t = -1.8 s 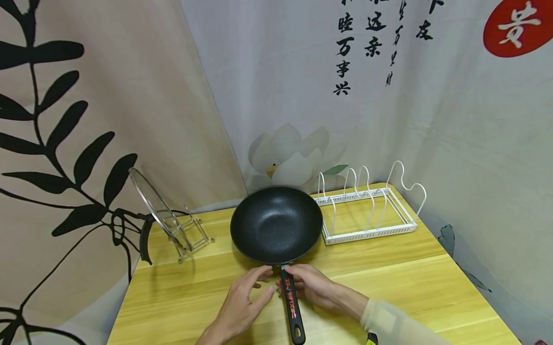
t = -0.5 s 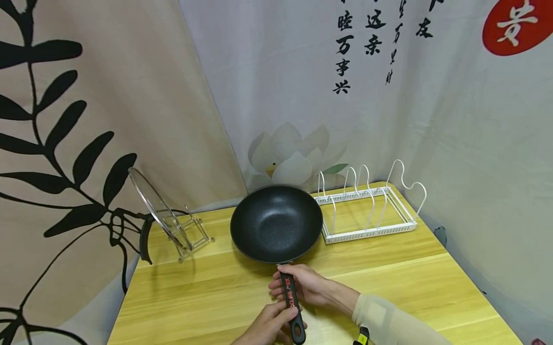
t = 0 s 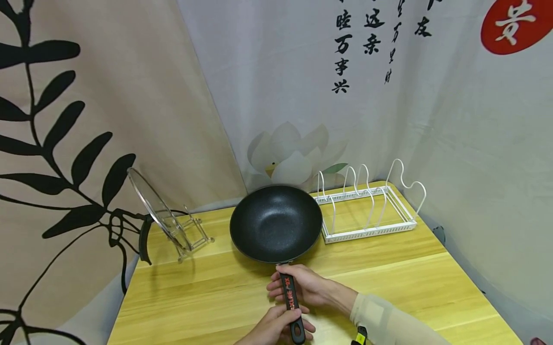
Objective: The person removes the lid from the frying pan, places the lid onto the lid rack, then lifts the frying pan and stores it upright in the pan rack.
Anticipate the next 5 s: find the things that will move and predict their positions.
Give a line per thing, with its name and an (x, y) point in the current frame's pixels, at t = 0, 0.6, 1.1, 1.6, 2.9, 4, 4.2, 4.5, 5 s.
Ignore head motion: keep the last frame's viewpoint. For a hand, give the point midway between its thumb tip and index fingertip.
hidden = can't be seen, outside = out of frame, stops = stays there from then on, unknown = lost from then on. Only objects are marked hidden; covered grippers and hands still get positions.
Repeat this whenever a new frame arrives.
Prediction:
black frying pan: (276, 229) (276, 229) (276, 229) (276, 229) (277, 229) (273, 229) (273, 226) (271, 222) (269, 214)

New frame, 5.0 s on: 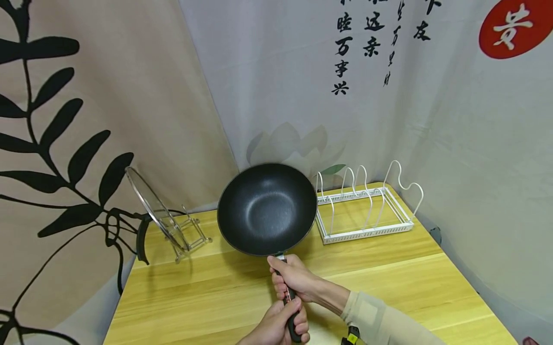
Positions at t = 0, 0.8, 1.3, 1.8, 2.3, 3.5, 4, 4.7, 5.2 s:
black frying pan: (268, 215) (268, 202) (271, 191) (276, 182) (278, 178) (290, 170) (294, 166) (305, 162) (312, 159)
left hand: (293, 309) (294, 300) (296, 292) (299, 288) (301, 285) (309, 280) (314, 277) (323, 273) (327, 271)
right hand: (265, 266) (265, 258) (268, 248) (271, 242) (273, 239) (282, 235) (287, 232) (296, 229) (302, 226)

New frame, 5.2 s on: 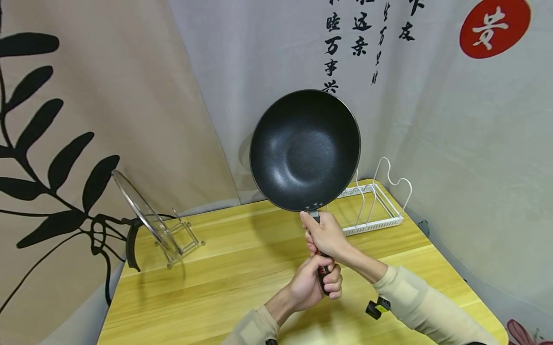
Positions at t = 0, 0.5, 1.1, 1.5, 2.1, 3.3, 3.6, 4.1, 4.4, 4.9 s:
black frying pan: (305, 157) (310, 156) (322, 154) (328, 153) (333, 152) (347, 149) (351, 147) (351, 145) stops
left hand: (324, 267) (327, 266) (333, 265) (338, 264) (343, 264) (355, 263) (357, 261) (354, 258) stops
right hand: (298, 224) (302, 222) (313, 221) (317, 220) (322, 219) (335, 217) (338, 216) stops

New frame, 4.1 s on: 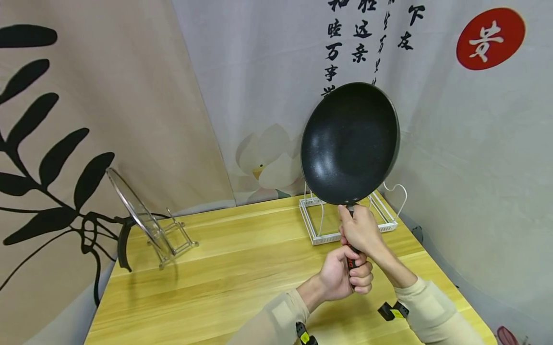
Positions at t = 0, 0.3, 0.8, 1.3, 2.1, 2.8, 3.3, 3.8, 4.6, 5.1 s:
black frying pan: (350, 149) (352, 148) (352, 147) (351, 149) (348, 155) (342, 162) (338, 168) (336, 173) (333, 180) (332, 184)
left hand: (351, 262) (349, 261) (347, 262) (347, 262) (346, 264) (343, 266) (342, 269) (341, 270) (340, 273) (340, 275)
right hand: (335, 217) (335, 216) (335, 217) (335, 219) (334, 222) (332, 227) (330, 231) (329, 232) (327, 236) (328, 237)

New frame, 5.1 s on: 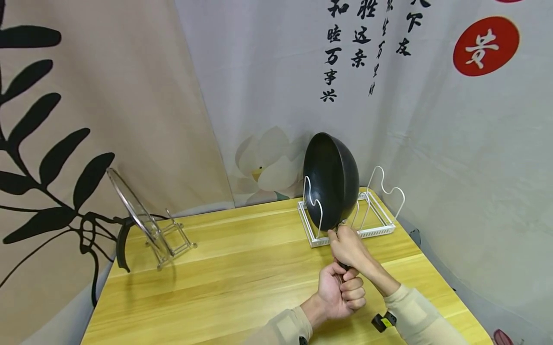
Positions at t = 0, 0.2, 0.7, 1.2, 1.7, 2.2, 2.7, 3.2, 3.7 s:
black frying pan: (331, 186) (331, 188) (330, 191) (329, 193) (329, 194) stops
left hand: (338, 276) (338, 277) (338, 278) (338, 280) (339, 282) (339, 286) stops
right hand: (326, 239) (326, 240) (326, 241) (326, 243) (327, 245) (327, 248) stops

